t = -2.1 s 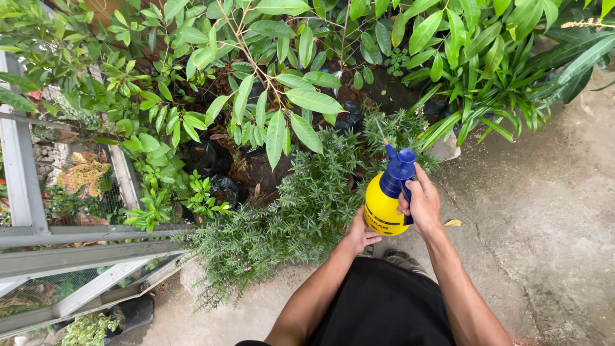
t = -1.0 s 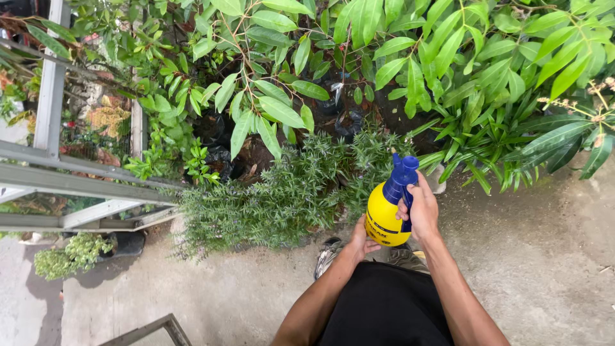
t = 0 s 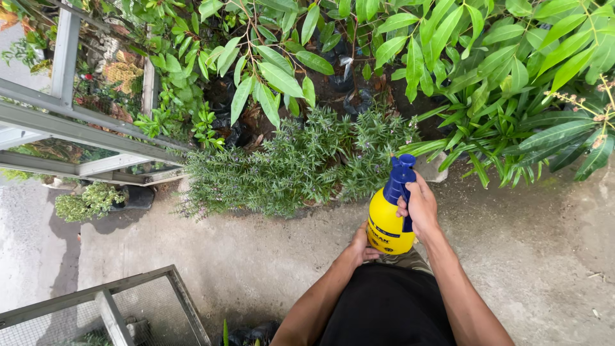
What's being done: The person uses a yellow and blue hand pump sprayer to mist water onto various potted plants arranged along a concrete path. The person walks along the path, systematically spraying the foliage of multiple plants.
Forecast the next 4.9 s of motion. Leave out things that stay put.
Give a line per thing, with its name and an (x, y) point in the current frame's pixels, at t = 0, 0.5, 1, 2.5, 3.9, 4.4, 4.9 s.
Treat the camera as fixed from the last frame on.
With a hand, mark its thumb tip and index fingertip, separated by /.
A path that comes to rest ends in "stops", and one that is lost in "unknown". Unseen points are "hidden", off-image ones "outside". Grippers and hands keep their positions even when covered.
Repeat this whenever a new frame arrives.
yellow and blue pump sprayer: (393, 210) (387, 210) (375, 195) (368, 188) (365, 200) (373, 208) (374, 216)
left hand: (366, 219)/(382, 233) (362, 222)/(381, 236) (350, 205)/(367, 209) (339, 201)/(353, 204) (343, 213)/(359, 215) (349, 218)/(362, 226) (350, 219)/(369, 229)
right hand: (409, 183)/(403, 169) (392, 179)/(387, 168) (387, 183)/(385, 158) (383, 178)/(386, 156) (376, 183)/(375, 165) (383, 183)/(378, 168) (381, 196)/(380, 181)

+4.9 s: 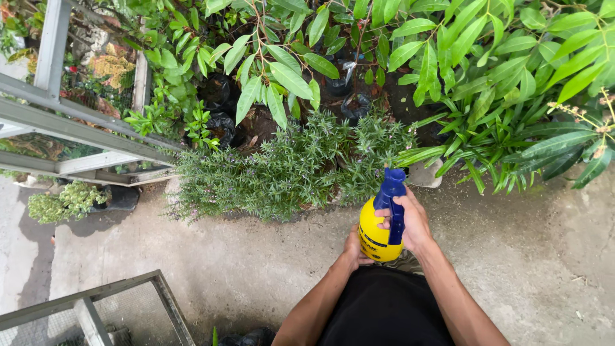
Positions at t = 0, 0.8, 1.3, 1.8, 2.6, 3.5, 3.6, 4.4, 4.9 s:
yellow and blue pump sprayer: (383, 220) (371, 247) (382, 254) (406, 249) (410, 240) (417, 235) (413, 233) (426, 230) (426, 228)
left hand: (357, 223)/(374, 233) (345, 233)/(345, 236) (410, 227)/(396, 241) (446, 218)/(417, 235) (484, 213)/(435, 223) (479, 211)/(444, 222) (467, 211)/(445, 221) (471, 207)/(450, 216) (502, 199)/(465, 216)
right hand: (397, 200)/(394, 185) (386, 243)/(386, 222) (382, 257)/(388, 229) (390, 245)/(401, 227) (397, 235)/(405, 224) (405, 234)/(414, 221) (407, 235)/(416, 220) (411, 227)/(421, 215) (413, 222)/(421, 213)

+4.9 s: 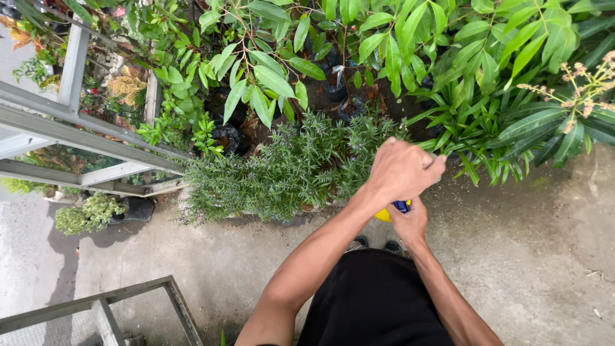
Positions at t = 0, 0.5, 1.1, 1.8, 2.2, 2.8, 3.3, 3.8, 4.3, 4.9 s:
yellow and blue pump sprayer: (392, 203) (393, 200) (391, 198) (393, 203) (393, 200) (412, 208) (412, 243) (396, 277) (397, 299) (415, 305)
left hand: (443, 161)/(416, 182) (442, 158)/(416, 172) (436, 163)/(413, 174) (432, 166)/(409, 177) (442, 162)/(411, 180) (377, 175)/(375, 180) (377, 232)/(393, 247) (365, 264)/(380, 280) (370, 281)/(384, 297) (382, 287)/(396, 302)
right hand: (387, 202)/(396, 194) (391, 203)/(402, 183) (388, 199)/(397, 184) (390, 202)/(399, 185) (391, 205)/(399, 188) (425, 216)/(436, 185) (432, 244)/(447, 216) (418, 281)/(431, 255) (419, 312)/(442, 287) (438, 330)/(459, 298)

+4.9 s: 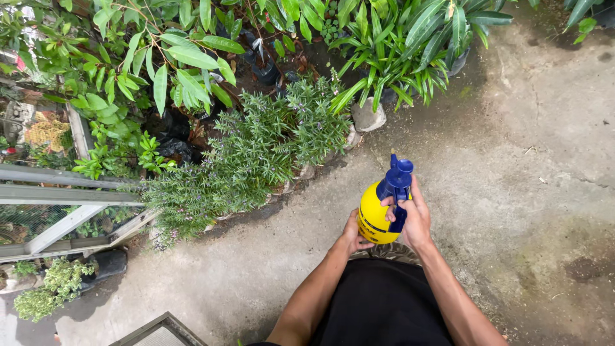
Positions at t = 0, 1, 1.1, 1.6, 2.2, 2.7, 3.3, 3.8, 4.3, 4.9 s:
yellow and blue pump sprayer: (384, 205) (389, 203) (389, 203) (385, 210) (393, 208) (395, 210) (395, 213) (400, 197) (408, 191) (406, 191)
left hand: (357, 209)/(374, 219) (360, 207)/(375, 217) (360, 208)/(375, 218) (361, 216)/(378, 232) (363, 211)/(378, 221) (365, 211)/(379, 222) (364, 212)/(377, 223) (367, 202)/(377, 207) (374, 198)/(384, 203) (373, 199)/(381, 203)
right hand: (402, 204)/(411, 172) (408, 200)/(415, 168) (409, 199)/(414, 169) (401, 201)/(409, 174) (413, 199)/(422, 174) (423, 194)/(423, 182) (422, 197)/(424, 184) (428, 193)/(434, 174) (437, 189)/(447, 169) (431, 190)/(441, 167)

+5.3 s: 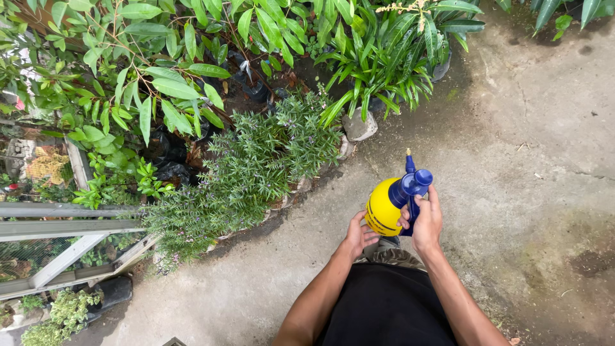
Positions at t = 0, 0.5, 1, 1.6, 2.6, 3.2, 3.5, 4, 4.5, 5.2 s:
yellow and blue pump sprayer: (394, 202) (403, 201) (403, 213) (387, 222) (353, 210) (345, 204) (357, 204) (406, 197) (527, 190) (561, 160)
left hand: (364, 211)/(372, 214) (369, 207)/(378, 213) (368, 217)/(371, 222) (358, 226)/(370, 241) (334, 217)/(351, 232) (324, 210)/(341, 222) (335, 208)/(349, 218) (377, 202)/(387, 213) (475, 201)/(479, 212) (503, 174)/(508, 188)
right hand: (418, 199)/(423, 178) (431, 203)/(435, 182) (432, 204)/(434, 187) (409, 201)/(409, 190) (357, 199)/(360, 179) (352, 196)/(358, 175) (368, 192)/(373, 175) (432, 178)/(431, 161) (583, 155)/(568, 140) outside/(613, 106)

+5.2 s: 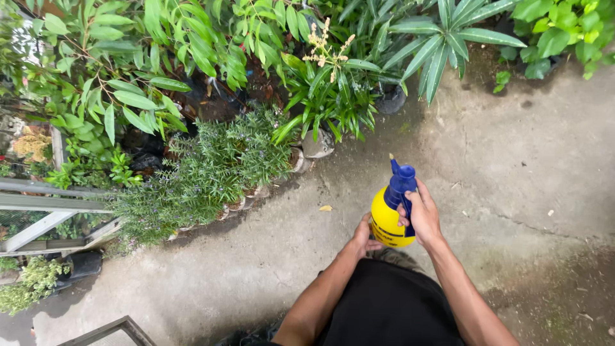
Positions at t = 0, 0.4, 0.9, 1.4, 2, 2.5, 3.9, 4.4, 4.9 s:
yellow and blue pump sprayer: (394, 209) (403, 207) (472, 209) (524, 236) (529, 252) (546, 236) outside outside outside
left hand: (368, 211)/(380, 223) (376, 210)/(387, 223) (434, 220)/(443, 231) (477, 245)/(485, 253) (480, 256)/(491, 263) (493, 244)/(498, 248) (578, 183)/(575, 188) (575, 177)/(572, 180) (587, 180)/(580, 185)
right hand: (408, 194)/(408, 175) (418, 190)/(416, 170) (510, 187)/(498, 172) (575, 211)/(560, 192) (580, 225)/(561, 208) (608, 210)/(585, 192) outside outside outside

